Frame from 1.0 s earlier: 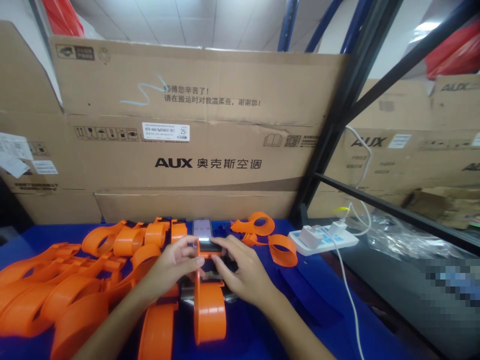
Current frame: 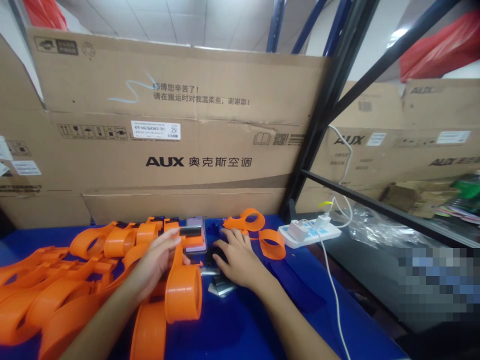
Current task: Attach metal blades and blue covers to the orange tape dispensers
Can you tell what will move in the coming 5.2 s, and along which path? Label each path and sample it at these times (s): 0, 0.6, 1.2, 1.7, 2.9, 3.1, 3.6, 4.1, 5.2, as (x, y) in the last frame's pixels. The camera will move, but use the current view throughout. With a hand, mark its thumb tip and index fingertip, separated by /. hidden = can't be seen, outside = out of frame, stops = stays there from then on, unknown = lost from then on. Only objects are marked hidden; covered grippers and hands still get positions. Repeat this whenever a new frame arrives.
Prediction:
orange tape dispenser: (183, 281) (184, 282) (181, 296) (180, 301) (181, 307) (181, 307) (181, 307) (178, 313) (234, 269)
orange tape dispenser: (149, 328) (149, 328) (149, 328) (149, 328) (149, 328) (149, 328) (149, 328) (149, 328) (154, 295)
black blade guard: (191, 231) (192, 232) (182, 241) (184, 244) (189, 248) (189, 248) (189, 247) (188, 255) (237, 221)
small blue plastic clip: hidden (224, 233) (207, 237) (201, 243) (199, 261) (199, 261) (198, 260) (200, 266) (250, 228)
left hand: (182, 237)/(184, 233) (183, 237)/(185, 231) (191, 244)/(191, 233) (195, 250)/(192, 240) (197, 256)/(196, 248) (197, 257)/(196, 249) (197, 257)/(197, 248) (201, 261)/(196, 232) (186, 351)/(201, 318)
right hand: (216, 254)/(215, 245) (218, 246)/(223, 247) (211, 243)/(212, 235) (207, 249)/(205, 241) (200, 261)/(209, 266) (200, 262)/(210, 267) (200, 265)/(209, 269) (203, 259)/(194, 231) (253, 218)/(244, 209)

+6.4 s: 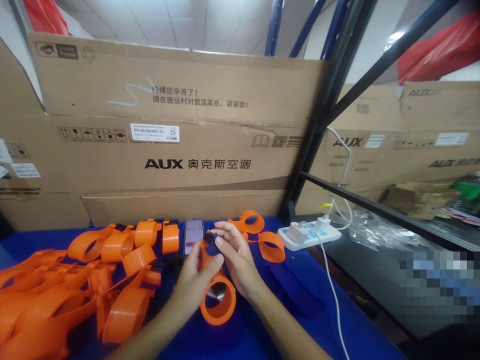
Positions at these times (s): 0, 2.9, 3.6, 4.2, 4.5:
orange tape dispenser: (216, 287) hidden (216, 271) (213, 267) (210, 261)
blue plastic cover: hidden (233, 242) (203, 241) (206, 242) (213, 246)
right hand: (217, 236)/(219, 222) (219, 234)/(218, 230) (211, 245)/(207, 232) (210, 249)/(207, 232) (208, 256)/(209, 234)

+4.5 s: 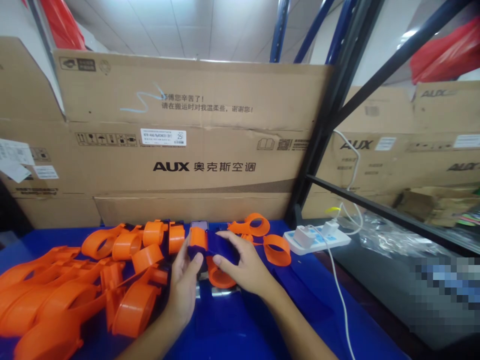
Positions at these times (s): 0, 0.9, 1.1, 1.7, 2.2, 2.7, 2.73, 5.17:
orange tape dispenser: (215, 262) (202, 249) (201, 249) (201, 249) (226, 251) (209, 257) (211, 259) (150, 342)
black blade guard: hidden hidden hidden hidden (220, 211) (199, 216) (203, 218) (165, 289)
blue plastic cover: (218, 247) (216, 253) (215, 253) (215, 253) (228, 229) hidden hidden hidden
left hand: (199, 251)/(192, 234) (201, 246)/(188, 232) (199, 244)/(187, 232) (198, 246)/(189, 232) (218, 259)/(209, 233) (202, 248)/(194, 231) (202, 247)/(195, 231) unknown
right hand: (213, 256)/(214, 235) (206, 267)/(212, 234) (205, 268)/(212, 234) (206, 267)/(214, 232) (239, 223)/(221, 231) (214, 266)/(211, 227) (214, 271)/(208, 233) (150, 329)/(145, 317)

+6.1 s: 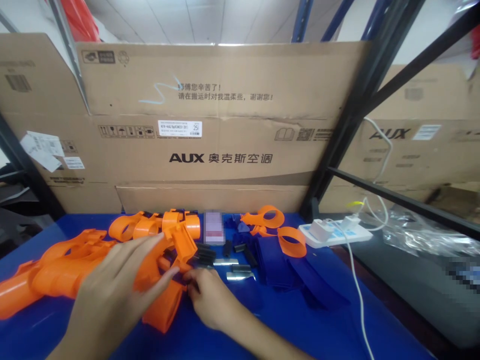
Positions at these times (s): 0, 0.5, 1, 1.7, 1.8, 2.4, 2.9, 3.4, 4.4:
orange tape dispenser: (163, 300) (154, 293) stops
orange tape dispenser: (156, 262) (220, 250) (234, 266) (219, 279) (219, 280) (218, 281) (218, 281) (223, 285) (223, 283)
metal blade: hidden hidden hidden (229, 265) (228, 264) (235, 246) (238, 233) (232, 234) (232, 232)
left hand: (161, 271)/(176, 255) (226, 267)/(216, 229) (223, 238)/(236, 242) (210, 245)/(214, 254) (209, 245)/(214, 254) (210, 244)/(212, 250) (211, 242)/(213, 248) (215, 244)/(214, 247) (214, 242)/(212, 244)
right hand: (193, 287)/(177, 289) (230, 241)/(229, 219) (237, 222)/(231, 231) (231, 268)/(231, 265) (232, 268)/(231, 265) (236, 242)/(234, 246) (238, 234)/(233, 229) (238, 236)/(231, 234) (241, 230)/(242, 233)

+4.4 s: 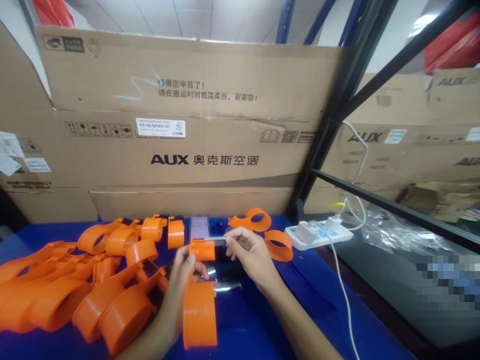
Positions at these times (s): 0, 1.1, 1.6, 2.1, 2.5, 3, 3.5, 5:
orange tape dispenser: (199, 303) (196, 306) (182, 304) (194, 305) (204, 305) (196, 305) (185, 301) (190, 306)
metal blade: (215, 239) (199, 239) (183, 234) hidden hidden hidden hidden hidden
black blade guard: hidden hidden (206, 261) (214, 234) (206, 245) (201, 244) (195, 242) (201, 245)
left hand: (195, 251)/(195, 253) (191, 253)/(191, 249) (177, 250)/(178, 248) unknown
right hand: (225, 236)/(227, 239) (220, 237)/(217, 244) (210, 265)/(205, 258) (222, 243)/(218, 236) (219, 253)/(212, 243) (227, 242)/(221, 229) (225, 251)/(226, 245) (228, 245)/(222, 240)

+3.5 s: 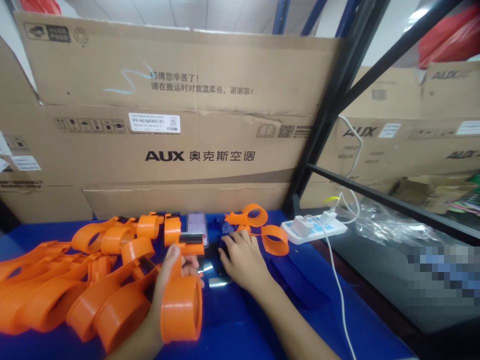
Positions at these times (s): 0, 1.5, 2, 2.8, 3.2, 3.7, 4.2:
orange tape dispenser: (181, 297) (187, 302) (194, 301) (203, 306) stops
black blade guard: (191, 238) (197, 241) (196, 241) (195, 246) stops
small blue plastic clip: (226, 231) (225, 236) (224, 229) (217, 240) (218, 248) (211, 250) (207, 261)
left hand: (184, 244)/(188, 254) (191, 248)/(191, 248) (193, 249)/(191, 249) (203, 255)/(196, 248) stops
right hand: (222, 247)/(223, 241) (224, 241)/(219, 236) (227, 232)/(225, 220) (216, 239)/(207, 236) (213, 247)/(211, 249) (215, 251)/(206, 244) (208, 258)/(213, 263)

